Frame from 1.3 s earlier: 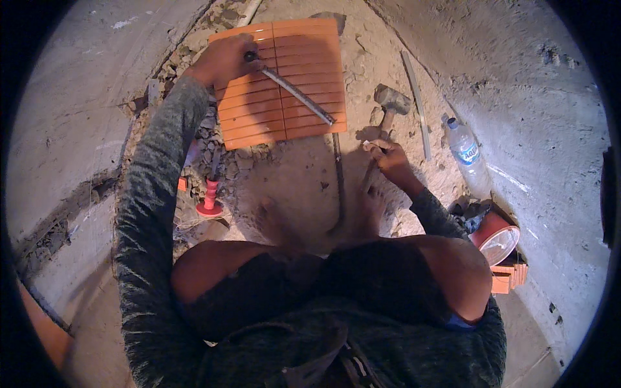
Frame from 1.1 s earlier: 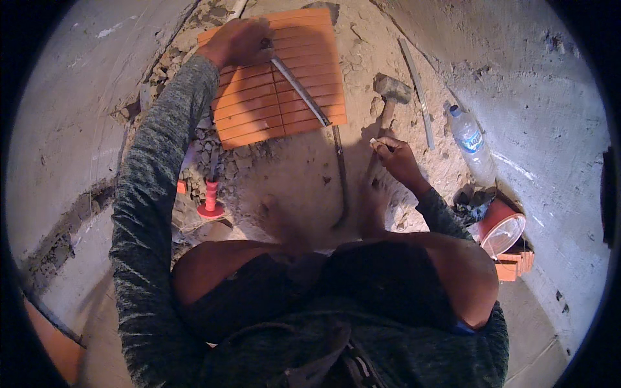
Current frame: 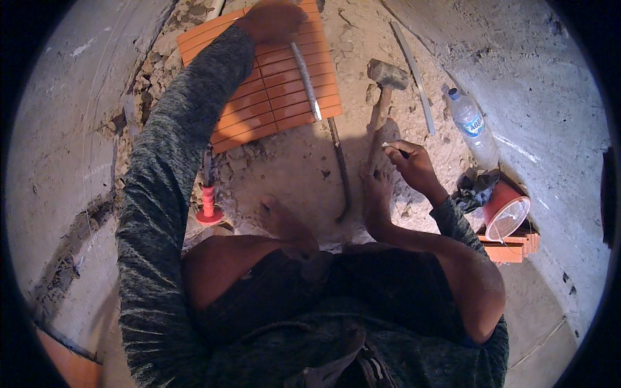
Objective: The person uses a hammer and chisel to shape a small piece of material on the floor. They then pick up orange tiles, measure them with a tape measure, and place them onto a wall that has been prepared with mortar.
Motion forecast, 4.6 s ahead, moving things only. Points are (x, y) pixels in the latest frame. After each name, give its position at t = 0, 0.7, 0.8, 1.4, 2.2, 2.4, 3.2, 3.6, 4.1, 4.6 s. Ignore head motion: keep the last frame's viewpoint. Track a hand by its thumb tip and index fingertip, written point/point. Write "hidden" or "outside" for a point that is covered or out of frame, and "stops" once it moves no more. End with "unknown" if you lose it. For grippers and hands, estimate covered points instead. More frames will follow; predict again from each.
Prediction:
tape measure: (289, 35) (291, 35) (291, 35) (289, 35) (289, 37) (290, 37) (290, 37) (290, 37) (279, 39) (237, 59)
small white marking pencil: (387, 145) (363, 134) (367, 135) (394, 133) (340, 98) (331, 97) (324, 97) (324, 98) hidden hidden
left hand: (294, 35)/(298, 25) (294, 33)/(295, 25) (293, 35)/(300, 23) (288, 32)/(290, 25) (287, 34)/(283, 27) (286, 33)/(285, 26) (289, 32)/(285, 24) (290, 31)/(286, 24) (278, 35)/(277, 28) (230, 57)/(228, 50)
right hand: (390, 152)/(386, 149) (369, 142)/(363, 131) (374, 142)/(365, 132) (394, 138)/(391, 131) (340, 102)/(337, 94) (333, 100)/(325, 92) (331, 100)/(324, 91) (333, 100)/(324, 93) (329, 103)/(316, 91) (333, 98)/(319, 90)

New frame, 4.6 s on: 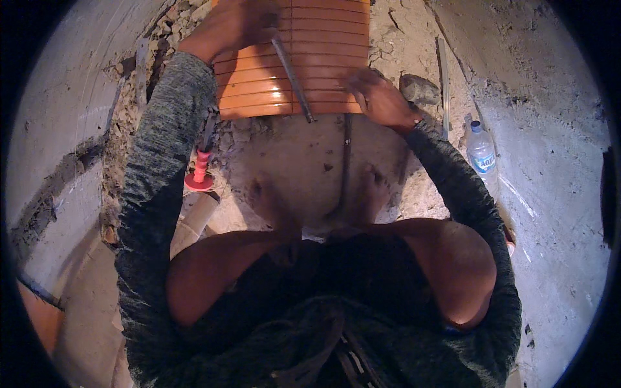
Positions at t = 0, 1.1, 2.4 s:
tape measure: (270, 27) (154, 102) hidden
try square with orange handle: (142, 76) hidden (129, 118)
left hand: (263, 24)/(263, 16) (167, 100)/(161, 87) (133, 147)/(134, 152)
right hand: (357, 94)/(345, 82) (353, 92)/(343, 84) (381, 96)/(382, 93)

